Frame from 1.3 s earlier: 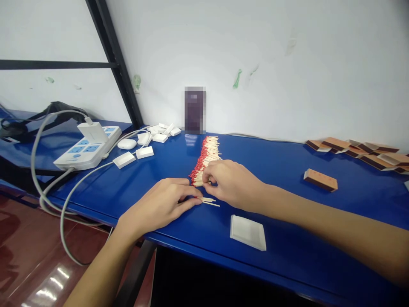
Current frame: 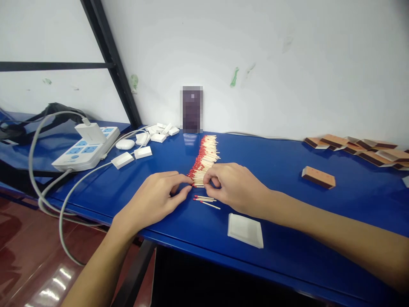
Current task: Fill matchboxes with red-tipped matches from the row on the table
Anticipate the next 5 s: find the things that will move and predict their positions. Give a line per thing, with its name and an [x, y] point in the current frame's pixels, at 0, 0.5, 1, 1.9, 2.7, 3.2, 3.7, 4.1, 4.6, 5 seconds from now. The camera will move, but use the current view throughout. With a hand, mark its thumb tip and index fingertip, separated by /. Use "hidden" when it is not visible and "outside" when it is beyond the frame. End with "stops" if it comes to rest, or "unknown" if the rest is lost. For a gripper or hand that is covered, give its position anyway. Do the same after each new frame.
small bunch of red-tipped matches: [206, 200] [203, 199] [203, 198] [203, 199] [223, 202] [240, 198] hidden hidden hidden hidden
left hand: [189, 188]/[194, 185] [190, 197]/[198, 194] [192, 199]/[194, 201] [190, 196]/[196, 198] [194, 193]/[198, 193] [193, 193]/[199, 190] [192, 193]/[200, 186] [192, 195]/[200, 188] [193, 194]/[198, 185] [191, 195]/[206, 190]
right hand: [212, 186]/[210, 191] [210, 195]/[210, 201] [209, 201]/[212, 195] [210, 193]/[213, 197] [226, 202]/[233, 209] [246, 200]/[255, 212] [245, 195]/[246, 200] [222, 192]/[217, 191] [208, 191]/[209, 195] [214, 196]/[217, 201]

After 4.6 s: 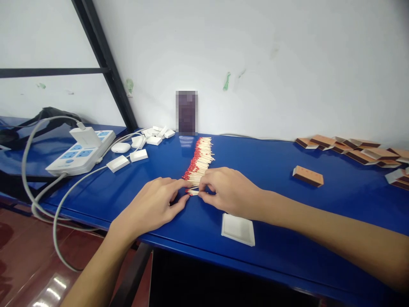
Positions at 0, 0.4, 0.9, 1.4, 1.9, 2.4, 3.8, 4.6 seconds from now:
small bunch of red-tipped matches: [195, 193] [199, 196] [204, 201] [207, 199] [207, 201] [205, 203] [235, 199] hidden
left hand: [187, 196]/[193, 187] [186, 197]/[200, 192] [186, 197]/[197, 192] [186, 197]/[191, 196] [187, 194]/[192, 189] [188, 194]/[191, 198] [207, 202]/[206, 207] [233, 198]/[228, 203]
right hand: [202, 192]/[204, 196] [208, 197]/[211, 202] [214, 200]/[215, 204] [216, 195]/[221, 201] [217, 196]/[220, 202] [215, 202]/[216, 206] [246, 199]/[246, 206] [242, 206]/[234, 170]

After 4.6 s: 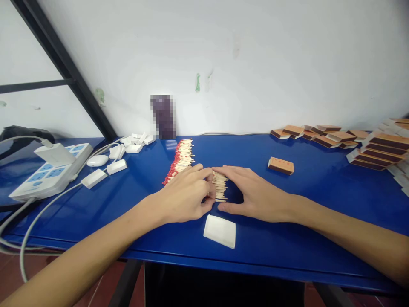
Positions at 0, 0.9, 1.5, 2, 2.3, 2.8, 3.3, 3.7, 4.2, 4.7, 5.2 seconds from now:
white matchbox tray: [220, 231] [220, 231] [220, 234] [216, 215] stops
bundle of red-tipped matches: [218, 185] [214, 192] [215, 193] [217, 192] [216, 192] [214, 190] [214, 189] [214, 188] [215, 189] [216, 188] [219, 206]
left hand: [212, 199]/[208, 204] [212, 195]/[208, 191] [222, 219]/[213, 200] [225, 218]/[211, 196] [211, 191]/[208, 190] [216, 194]/[207, 189] [216, 196]/[202, 189] [214, 194]/[202, 190] [212, 192]/[202, 190] [208, 191]/[201, 191] [219, 216]/[215, 205]
right hand: [220, 207]/[211, 171] [219, 195]/[212, 193] [221, 195]/[215, 195] [223, 195]/[217, 192] [219, 195]/[214, 191] [220, 193]/[212, 192] [219, 193]/[212, 193] [219, 191]/[212, 190] [219, 191]/[211, 192] [221, 190]/[213, 192] [224, 209]/[218, 212]

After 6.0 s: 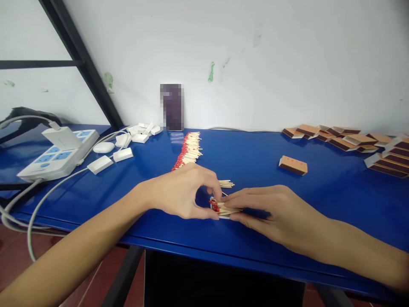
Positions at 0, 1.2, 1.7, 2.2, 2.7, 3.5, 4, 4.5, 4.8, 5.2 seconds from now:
white matchbox tray: [226, 210] [226, 210] [226, 210] [228, 210] [230, 210] [233, 210] stops
bundle of red-tipped matches: [225, 207] [229, 211] [229, 211] [230, 211] [231, 211] [233, 210] [233, 210] [234, 207] [234, 213] [235, 210]
left hand: [219, 220]/[219, 206] [221, 208]/[218, 208] [222, 210]/[222, 206] [225, 226]/[228, 207] [226, 224]/[228, 210] [227, 220]/[222, 213] [229, 223]/[227, 211] [231, 225]/[229, 199] [222, 198]/[218, 193] [220, 197]/[215, 192]
right hand: [234, 215]/[223, 218] [246, 207]/[233, 208] [241, 205]/[229, 206] [238, 208]/[232, 206] [241, 211]/[230, 204] [240, 211]/[229, 204] [238, 205]/[231, 205] [238, 219]/[235, 208] [239, 222]/[238, 218] [240, 218]/[243, 219]

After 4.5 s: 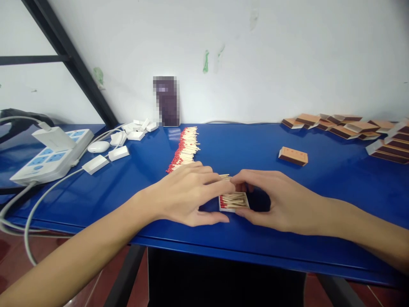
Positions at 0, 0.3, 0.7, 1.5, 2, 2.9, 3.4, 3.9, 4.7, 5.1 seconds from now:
white matchbox tray: [234, 202] [234, 207] [234, 205] [232, 204] [243, 202] [233, 197] stops
bundle of red-tipped matches: [234, 201] [234, 207] [234, 205] [231, 203] [243, 202] [233, 197] stops
small bunch of red-tipped matches: [223, 178] [223, 178] [223, 178] [225, 182] [224, 180] [226, 175] [233, 191] [233, 189] [233, 197] hidden
left hand: [231, 220]/[228, 193] [221, 193]/[217, 187] [219, 192]/[214, 187] [222, 181]/[219, 186] [218, 181]/[213, 185] [222, 179]/[219, 182] [227, 195]/[224, 197] [235, 198]/[235, 199] [229, 211]/[223, 196] [222, 192]/[215, 182]
right hand: [238, 214]/[234, 202] [239, 217]/[238, 213] [240, 213]/[243, 213] [238, 213]/[240, 205] [246, 211]/[249, 199] [240, 211]/[236, 185] [240, 208]/[239, 184] [234, 198]/[238, 193] [237, 181]/[227, 181] [237, 182]/[237, 187]

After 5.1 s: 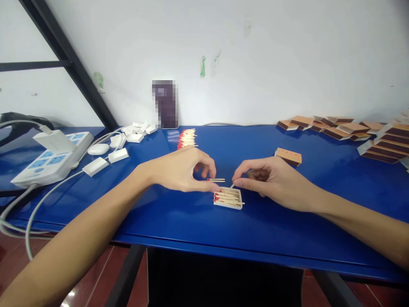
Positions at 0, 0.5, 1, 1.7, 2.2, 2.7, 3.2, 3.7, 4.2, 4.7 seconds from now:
white matchbox tray: [228, 198] [228, 198] [228, 198] [228, 198] [234, 190] [230, 194] [232, 197] [234, 197] [235, 197] [233, 192]
bundle of red-tipped matches: [228, 198] [228, 198] [228, 198] [228, 198] [234, 190] [230, 194] [232, 196] [234, 197] [235, 197] [232, 191]
left hand: [218, 192]/[212, 182] [213, 181]/[209, 183] [217, 176]/[213, 178] [212, 183]/[215, 184] [210, 177]/[211, 180] [212, 180]/[215, 185] [223, 187]/[222, 190] [231, 200]/[217, 191] [228, 194]/[216, 191] [230, 201]/[222, 185]
right hand: [233, 182]/[234, 187] [234, 196]/[232, 194] [240, 180]/[238, 173] [239, 211]/[230, 198] [243, 199]/[239, 189] [243, 198]/[235, 187] [240, 195]/[230, 190] [239, 196]/[230, 195] [241, 209]/[230, 197] [281, 163]/[278, 157]

